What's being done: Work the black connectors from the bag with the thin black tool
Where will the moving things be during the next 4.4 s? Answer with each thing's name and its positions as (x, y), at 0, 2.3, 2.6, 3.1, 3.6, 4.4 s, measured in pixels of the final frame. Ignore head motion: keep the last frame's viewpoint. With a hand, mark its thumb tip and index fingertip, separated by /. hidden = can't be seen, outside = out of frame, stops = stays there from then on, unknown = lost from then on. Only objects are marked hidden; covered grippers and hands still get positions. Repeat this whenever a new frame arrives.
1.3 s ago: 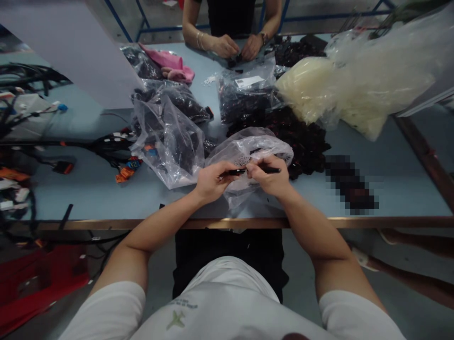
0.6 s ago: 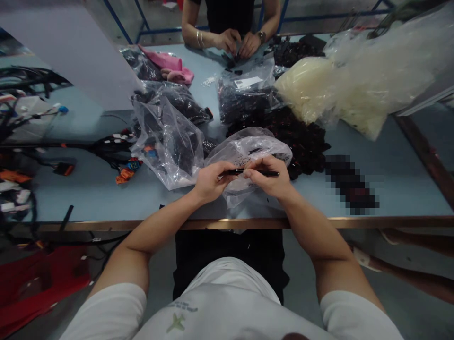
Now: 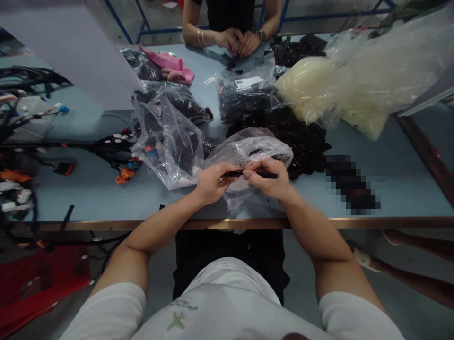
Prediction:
thin black tool: (263, 174) (247, 177) (246, 175) (246, 172) (245, 168) (256, 167)
black connector: hidden hidden hidden hidden (152, 143) (227, 166)
left hand: (239, 176)/(237, 172) (185, 154)/(184, 151) (194, 162)/(195, 151) (184, 153)/(186, 145) (182, 156)/(156, 140) (236, 172)/(234, 160)
right hand: (242, 173)/(248, 175) (246, 171)/(239, 167) (246, 169)/(242, 165) (246, 170)/(243, 167) (247, 167)/(241, 164) (239, 168)/(238, 166)

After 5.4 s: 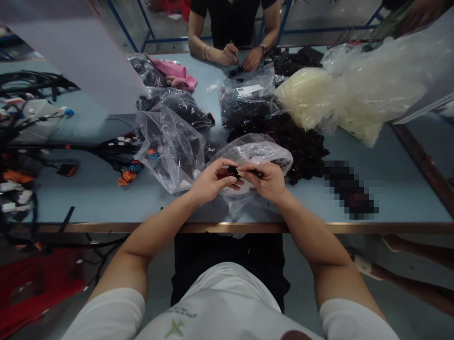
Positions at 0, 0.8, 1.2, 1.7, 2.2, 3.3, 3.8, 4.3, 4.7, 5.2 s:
thin black tool: (256, 173) (255, 175) (252, 175) (260, 168) (250, 166) (250, 171) (249, 170) (263, 172) stops
left hand: (239, 178)/(235, 167) (232, 178)/(235, 173) (232, 181)/(237, 179) (238, 181)/(235, 174) (235, 176)/(230, 170) (238, 181)/(233, 175) (241, 182)/(238, 174) (239, 180)/(235, 167) (239, 179)/(235, 171) (240, 180)/(236, 172)
right hand: (239, 171)/(236, 170) (237, 175)/(235, 175) (235, 180)/(239, 180) (239, 170)/(244, 171) (245, 172)/(240, 167) (236, 174)/(239, 176) (241, 174)/(243, 169) (268, 155)/(249, 167) (245, 167)/(247, 170) (242, 168)/(247, 174)

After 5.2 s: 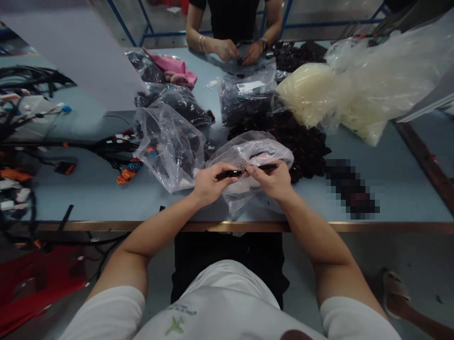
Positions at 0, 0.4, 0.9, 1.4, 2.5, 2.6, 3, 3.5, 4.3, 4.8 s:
thin black tool: (265, 167) (263, 175) (263, 174) (262, 176) (318, 148) (324, 145) (275, 181) (245, 176) (250, 168) (258, 166)
black connector: hidden hidden hidden hidden hidden hidden hidden hidden (208, 161) (226, 167)
left hand: (240, 179)/(236, 171) (239, 180)/(237, 172) (240, 180)/(238, 172) (241, 180)/(238, 173) (228, 181)/(224, 169) (204, 173)/(203, 165) (173, 146)/(173, 147) (192, 163)/(195, 158) (207, 168)/(196, 154) (232, 171)/(228, 163)
right hand: (243, 167)/(247, 173) (245, 174)/(246, 179) stops

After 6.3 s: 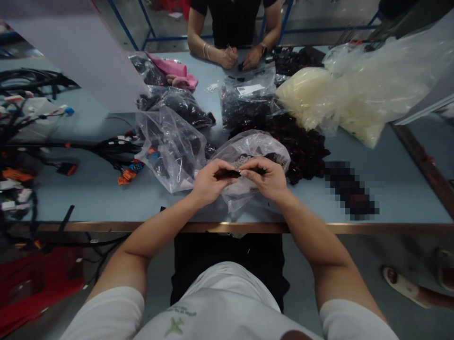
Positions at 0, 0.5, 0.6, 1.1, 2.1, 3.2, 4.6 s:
thin black tool: (257, 171) (254, 174) (254, 174) (252, 174) (248, 169) (259, 163) (251, 174)
black connector: (229, 174) (229, 176) (230, 177) (233, 182) (227, 173) (228, 173) (232, 180)
left hand: (239, 180)/(231, 170) (237, 179)/(234, 173) (235, 179)/(235, 174) (237, 182)/(240, 183) (236, 178)/(232, 165) (235, 177)/(232, 166) (234, 181)/(241, 175)
right hand: (238, 171)/(238, 171) (236, 175)/(239, 176) (236, 177)/(240, 177) (236, 182)/(243, 180) (245, 173)/(241, 170) (247, 164)/(242, 165) (238, 184)/(245, 180)

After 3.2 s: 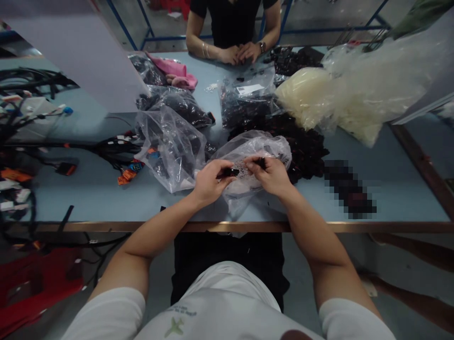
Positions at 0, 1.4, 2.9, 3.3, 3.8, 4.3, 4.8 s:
thin black tool: (259, 162) (251, 173) (259, 162) (257, 165) (255, 168) stops
left hand: (235, 176)/(232, 166) (234, 181)/(241, 175) (233, 172)/(228, 163) (234, 174)/(231, 166) stops
right hand: (247, 163)/(242, 165) (238, 183)/(245, 179) (242, 161)/(241, 162) (237, 166)/(239, 168) (236, 168)/(236, 171) stops

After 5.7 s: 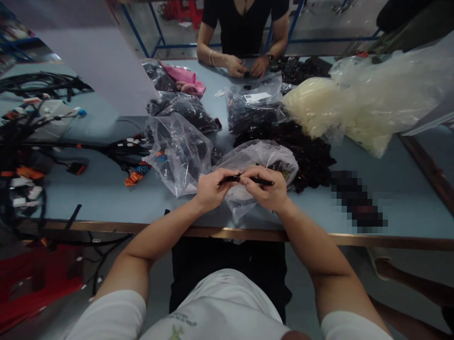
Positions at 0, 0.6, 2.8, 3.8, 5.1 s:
thin black tool: (259, 180) (263, 179) (264, 161) (262, 162) (260, 176)
black connector: hidden hidden hidden (159, 137) (232, 177)
left hand: (237, 181)/(238, 174) (237, 180)/(237, 172) (196, 164)/(201, 158) (164, 139)/(161, 130) (239, 182)/(230, 174)
right hand: (243, 180)/(241, 182) (245, 177)/(244, 180) (250, 173)/(244, 171) (253, 172)/(241, 165) (242, 172)/(236, 174)

